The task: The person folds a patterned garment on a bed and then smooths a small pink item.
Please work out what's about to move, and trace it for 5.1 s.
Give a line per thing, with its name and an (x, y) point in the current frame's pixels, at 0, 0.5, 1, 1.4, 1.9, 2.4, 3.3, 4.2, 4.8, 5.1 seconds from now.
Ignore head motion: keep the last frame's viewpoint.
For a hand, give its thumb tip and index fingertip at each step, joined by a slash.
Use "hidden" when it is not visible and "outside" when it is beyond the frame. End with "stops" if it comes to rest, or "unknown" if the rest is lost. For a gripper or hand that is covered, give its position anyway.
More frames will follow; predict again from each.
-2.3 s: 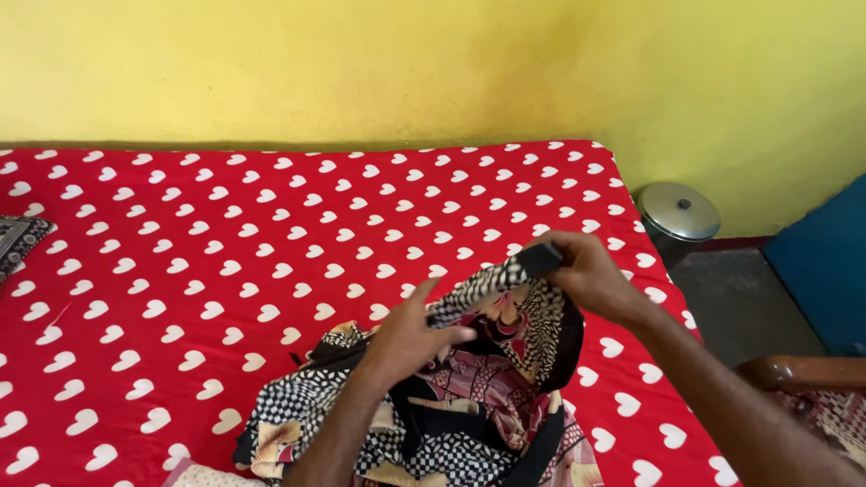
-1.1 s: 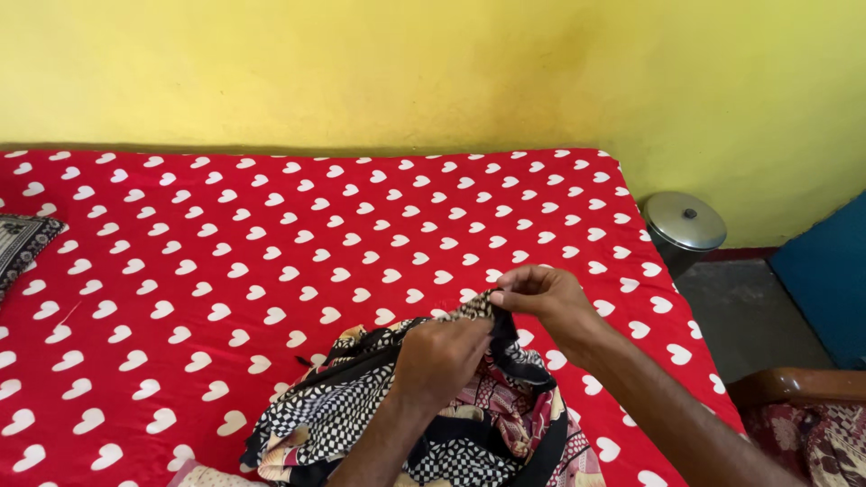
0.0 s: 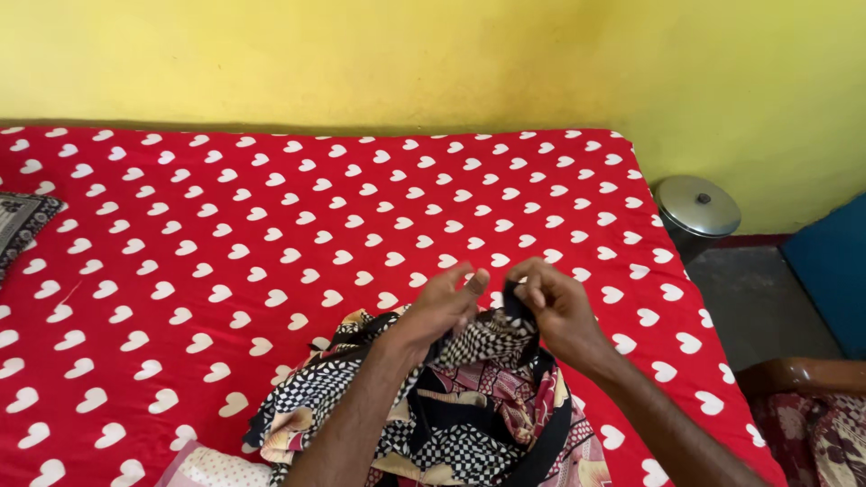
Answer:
black floral patterned garment: (447, 403) (439, 404) (443, 392) (420, 407) (390, 395) (430, 392) (468, 411) (460, 435) (459, 402) (470, 397)
left hand: (483, 269)/(480, 272) (470, 271)/(467, 315) (472, 287)/(469, 292) (473, 285)/(476, 296) (482, 321)/(480, 326) (509, 360)/(493, 357) (445, 312)/(431, 323) (549, 363)/(549, 353) (403, 296)/(408, 291) (446, 325)/(440, 323)
right hand: (524, 294)/(539, 302) (523, 279)/(532, 291) (544, 279)/(539, 276) (474, 430)/(468, 407) (489, 377)/(499, 373) (511, 356)/(516, 346) (622, 375)/(624, 366) (583, 328)/(581, 315) (618, 374)/(655, 335) (675, 300)/(693, 292)

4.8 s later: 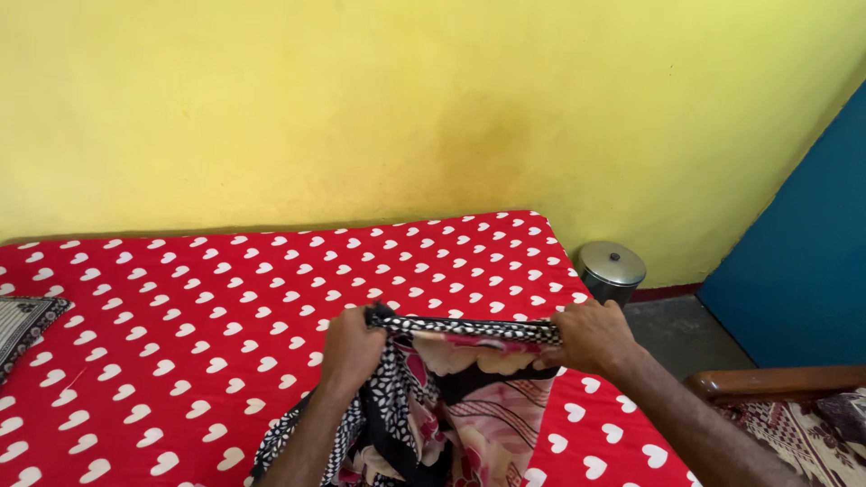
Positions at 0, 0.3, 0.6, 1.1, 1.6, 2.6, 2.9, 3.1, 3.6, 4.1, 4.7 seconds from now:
black floral patterned garment: (426, 406) (435, 404) (449, 387) (441, 423) (424, 430) (422, 423) (441, 387) (457, 375) (429, 377) (400, 370) (409, 361)
left hand: (376, 326)/(380, 323) (410, 343)/(406, 344) (385, 299)/(384, 314) (428, 312)/(429, 336) (434, 330)/(439, 340) (383, 318)/(381, 344) (399, 296)/(404, 319) (428, 293)/(435, 308) (412, 284)/(423, 275) (316, 265)/(323, 260) (296, 289)/(304, 283)
right hand: (541, 368)/(563, 337) (574, 310)/(588, 305) (631, 287)/(625, 274) (560, 382)/(551, 374) (451, 482)/(433, 451) (515, 358)/(509, 358) (602, 237)/(593, 237) (599, 218)/(592, 222) (475, 345)/(471, 339) (502, 346)/(501, 353) (591, 348)/(609, 303)

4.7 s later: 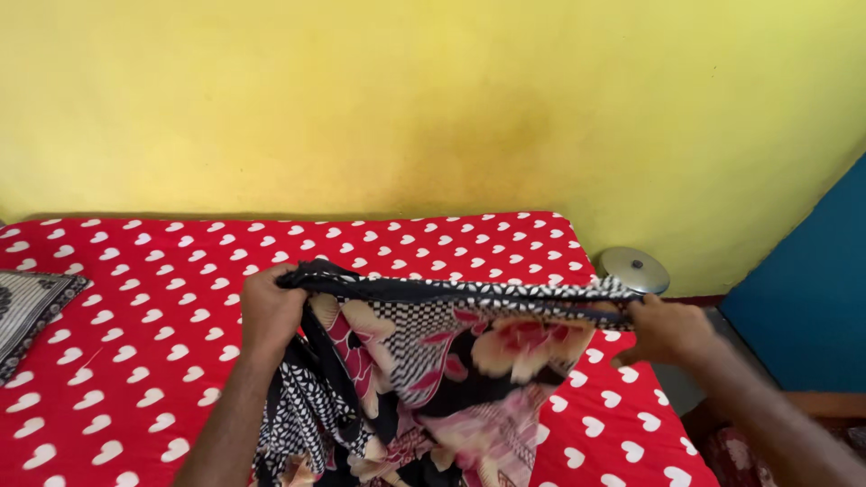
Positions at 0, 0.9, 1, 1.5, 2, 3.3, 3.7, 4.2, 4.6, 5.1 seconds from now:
black floral patterned garment: (419, 372) (440, 394) (438, 396) (427, 423) (416, 450) (361, 435) (347, 393) (386, 296) (382, 235) (405, 344)
left hand: (303, 289)/(313, 283) (327, 283)/(332, 284) (336, 286)/(343, 289) (165, 312)/(165, 328) (346, 360)/(321, 335) (212, 403)/(210, 362) (173, 317)/(160, 328) (225, 191)/(225, 187) (227, 186)/(226, 177) (287, 431)/(280, 417)
right hand: (618, 370)/(640, 320) (684, 302)/(660, 285) (686, 305)/(668, 299) (747, 322)/(721, 318) (522, 295)/(506, 295) (414, 411)/(395, 394) (431, 331)/(428, 309) (476, 211)/(473, 190) (489, 238)/(476, 224) (512, 417)/(496, 402)

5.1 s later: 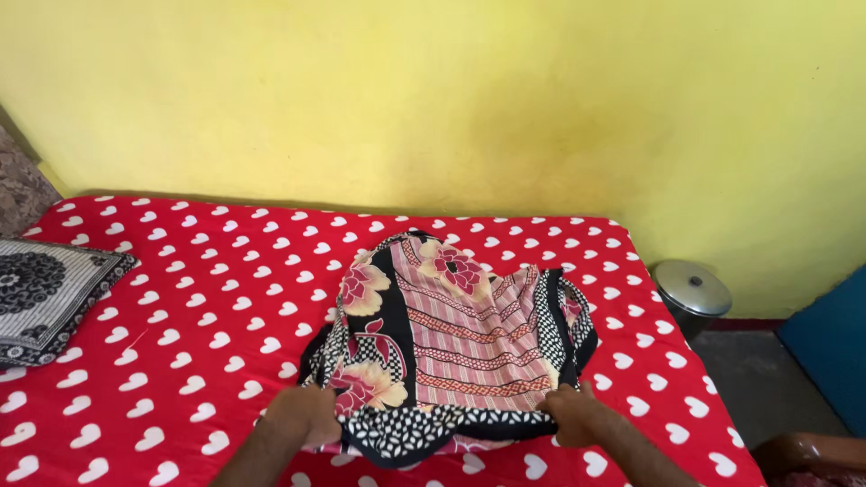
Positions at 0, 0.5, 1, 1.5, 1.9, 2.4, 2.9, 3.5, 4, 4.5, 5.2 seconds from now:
black floral patterned garment: (449, 349) (451, 377) (456, 373) (478, 368) (498, 390) (510, 406) (515, 417) (555, 438) (555, 436) (549, 437) (541, 440)
left hand: (325, 432)/(317, 415) outside/(418, 485) (461, 453)/(469, 392) (508, 440)/(531, 364) (516, 424)/(517, 393) (535, 438)/(549, 410) (601, 473)/(597, 440) (643, 425)/(654, 422) (662, 478)/(660, 449) (664, 439)/(662, 424) (596, 392)/(575, 389)
right hand: (561, 439)/(543, 419) outside/(534, 448) (523, 433)/(515, 419) (533, 458)/(526, 427) (611, 445)/(599, 406) (616, 426)/(624, 411) (637, 414)/(623, 392) (730, 418)/(710, 394) (728, 408)/(712, 371) (687, 427)/(672, 397) (693, 434)/(684, 407)

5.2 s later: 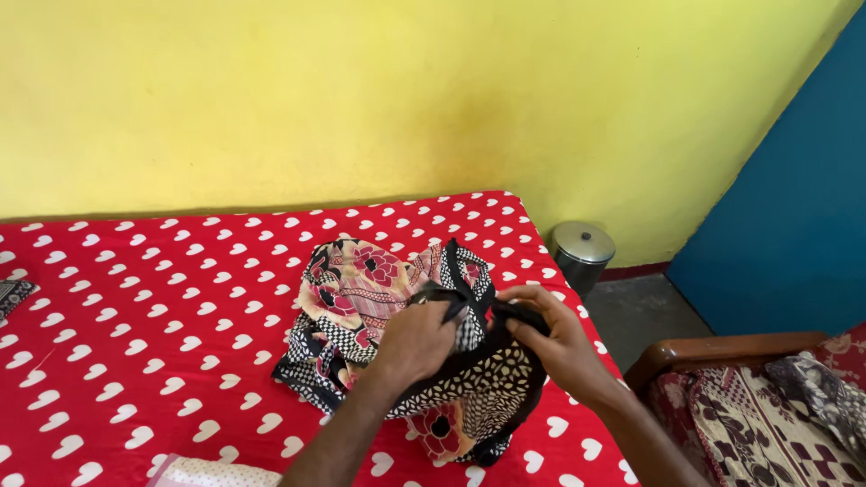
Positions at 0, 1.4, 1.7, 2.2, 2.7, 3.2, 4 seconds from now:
black floral patterned garment: (413, 354) (483, 308) (512, 278) (538, 293) (493, 324) (486, 288) (438, 306)
left hand: (454, 313)/(444, 317) (406, 290)/(397, 283) (383, 292)/(381, 290) (454, 325)/(449, 326) (401, 207)/(379, 249) (376, 221)/(351, 227) (445, 213)/(417, 198)
right hand: (510, 324)/(503, 307) (679, 138)/(671, 142) (770, 43)/(753, 52) (851, 20)/(821, 41) (629, 194)/(628, 172) (671, 153)/(679, 151) (447, 216)/(446, 204)

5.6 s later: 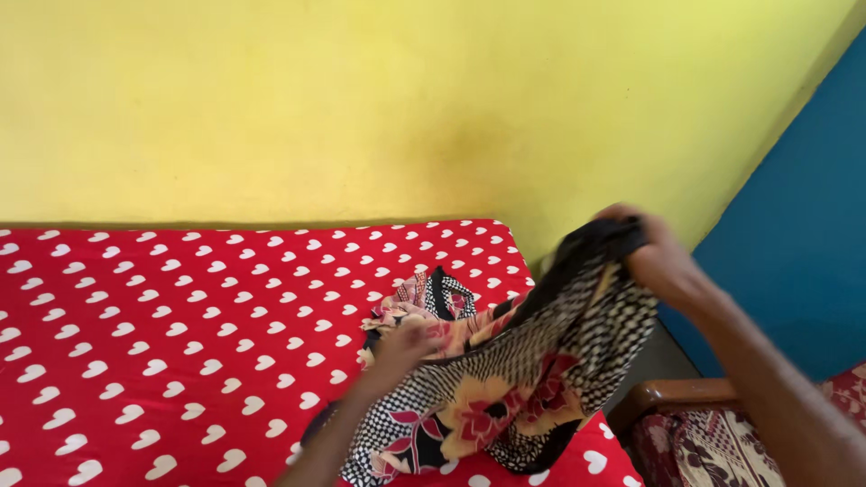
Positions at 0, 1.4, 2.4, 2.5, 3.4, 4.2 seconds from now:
black floral patterned garment: (494, 372) (530, 361) (501, 348) (499, 347) (469, 377) (537, 325)
left hand: (439, 348)/(426, 341) (503, 394)/(499, 384) (393, 277)/(378, 290) (391, 270)/(381, 286) (485, 275)/(466, 261) (454, 311)/(449, 297)
right hand: (618, 246)/(596, 230) (660, 213)/(655, 206) (657, 235)/(636, 225) (662, 239)/(637, 225) (498, 295)/(488, 278) (605, 185)/(599, 183)

